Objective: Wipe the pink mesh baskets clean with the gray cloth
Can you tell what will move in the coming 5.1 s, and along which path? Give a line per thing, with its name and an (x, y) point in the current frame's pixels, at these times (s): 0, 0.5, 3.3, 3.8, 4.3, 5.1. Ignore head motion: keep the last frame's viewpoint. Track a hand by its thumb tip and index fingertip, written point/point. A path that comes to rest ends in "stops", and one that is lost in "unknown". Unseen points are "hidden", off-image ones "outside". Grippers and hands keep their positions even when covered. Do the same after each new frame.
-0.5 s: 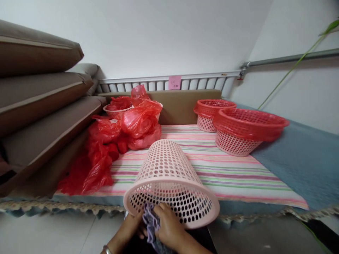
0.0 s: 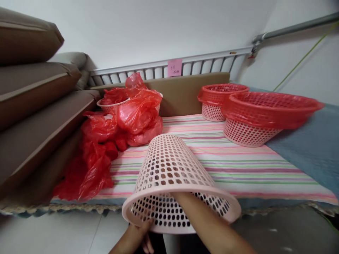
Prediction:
pink mesh basket: (174, 184) (173, 181) (172, 181) (173, 180) (171, 179) (167, 180)
gray-purple cloth: (158, 211) (156, 192) (152, 210) (155, 192) (155, 202) (156, 221)
left hand: (154, 214)/(152, 207) (157, 213)/(155, 208) (149, 211)/(147, 203) (150, 210)/(146, 200) (150, 210)/(150, 203) (143, 206)/(142, 202)

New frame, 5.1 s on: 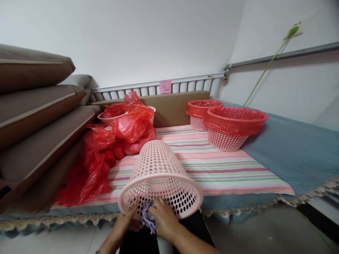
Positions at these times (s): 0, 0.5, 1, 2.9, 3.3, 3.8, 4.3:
gray-purple cloth: (149, 217) (150, 187) (151, 186) (154, 188) (163, 221) (157, 204) (152, 190)
left hand: (138, 202)/(138, 203) (146, 203)/(144, 203) (145, 202)/(146, 204) (143, 203)/(149, 205) (139, 203)/(142, 203) (143, 206)/(143, 205) (145, 206)/(144, 205)
right hand: (155, 219)/(150, 213) (151, 179)/(148, 173) (149, 177)/(148, 168) (156, 181)/(152, 175) (173, 218)/(162, 212) unknown

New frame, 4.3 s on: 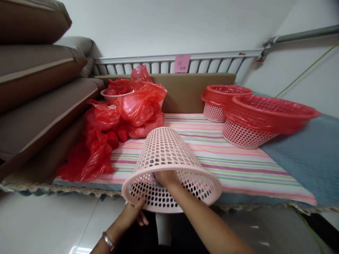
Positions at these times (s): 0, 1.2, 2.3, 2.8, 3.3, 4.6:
gray-purple cloth: (156, 179) (154, 155) (158, 190) (155, 185) (152, 181) hidden
left hand: (148, 194)/(147, 191) (150, 195)/(148, 196) (148, 192)/(143, 185) (145, 192)/(145, 188) (147, 194)/(146, 189) (149, 196)/(148, 193)
right hand: (156, 173)/(153, 164) (156, 156)/(155, 152) (164, 191)/(159, 181) unknown

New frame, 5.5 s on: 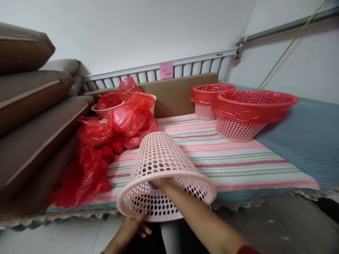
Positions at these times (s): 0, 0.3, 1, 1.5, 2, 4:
gray-purple cloth: (152, 184) (152, 193) (151, 218) (150, 199) (149, 161) (149, 195)
left hand: (149, 207)/(147, 203) (148, 206)/(147, 204) (142, 205)/(141, 201) (148, 208)/(149, 206) (150, 208)/(151, 204) (146, 207)/(144, 203)

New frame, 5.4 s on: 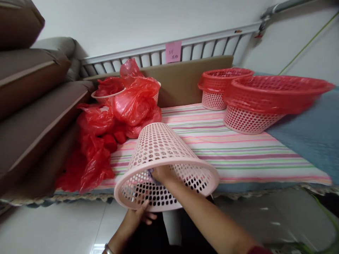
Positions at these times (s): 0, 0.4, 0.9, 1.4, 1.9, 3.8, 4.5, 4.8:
pink mesh basket: (163, 167) (165, 167) (166, 168) (166, 167) (164, 168) (173, 172) (171, 168) (171, 170)
gray-purple cloth: (151, 175) (159, 224) (149, 183) (151, 200) (153, 221) (155, 195) (152, 190) (161, 223)
left hand: (150, 197)/(147, 191) (149, 198)/(148, 190) (154, 207)/(151, 195) (156, 209)/(151, 193) (153, 219)/(155, 202) (147, 198)/(149, 188) (146, 196)/(148, 189) (146, 199)/(149, 190)
right hand: (151, 172)/(149, 164) (163, 220)/(160, 214) (148, 183)/(144, 173) unknown

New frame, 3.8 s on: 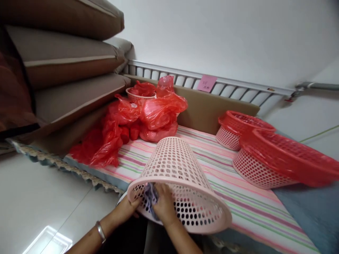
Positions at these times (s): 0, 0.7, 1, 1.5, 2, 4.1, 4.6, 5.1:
pink mesh basket: (176, 185) (174, 180) (175, 182) (174, 181) (170, 179) (170, 183) (171, 184) (169, 179)
gray-purple cloth: (151, 198) (150, 192) (150, 226) (153, 187) hidden (148, 216) (149, 202) (149, 190)
left hand: (145, 196)/(147, 189) (145, 195)/(146, 189) (146, 197)/(148, 191) (147, 208)/(147, 192) (149, 211)/(148, 190) (144, 197)/(141, 188) stops
right hand: (155, 192)/(154, 182) (152, 189)/(151, 180) (156, 217)/(151, 208) (149, 179)/(151, 171) unknown

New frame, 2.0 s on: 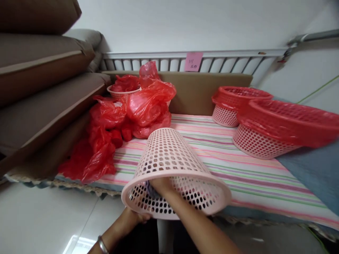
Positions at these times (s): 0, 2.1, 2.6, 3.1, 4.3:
gray-purple cloth: hidden (154, 221) (153, 205) (152, 192) (151, 184)
left hand: (154, 217)/(151, 192) (145, 204)/(143, 192) (145, 204)/(142, 193) (146, 203)/(142, 191) (146, 201)/(143, 191)

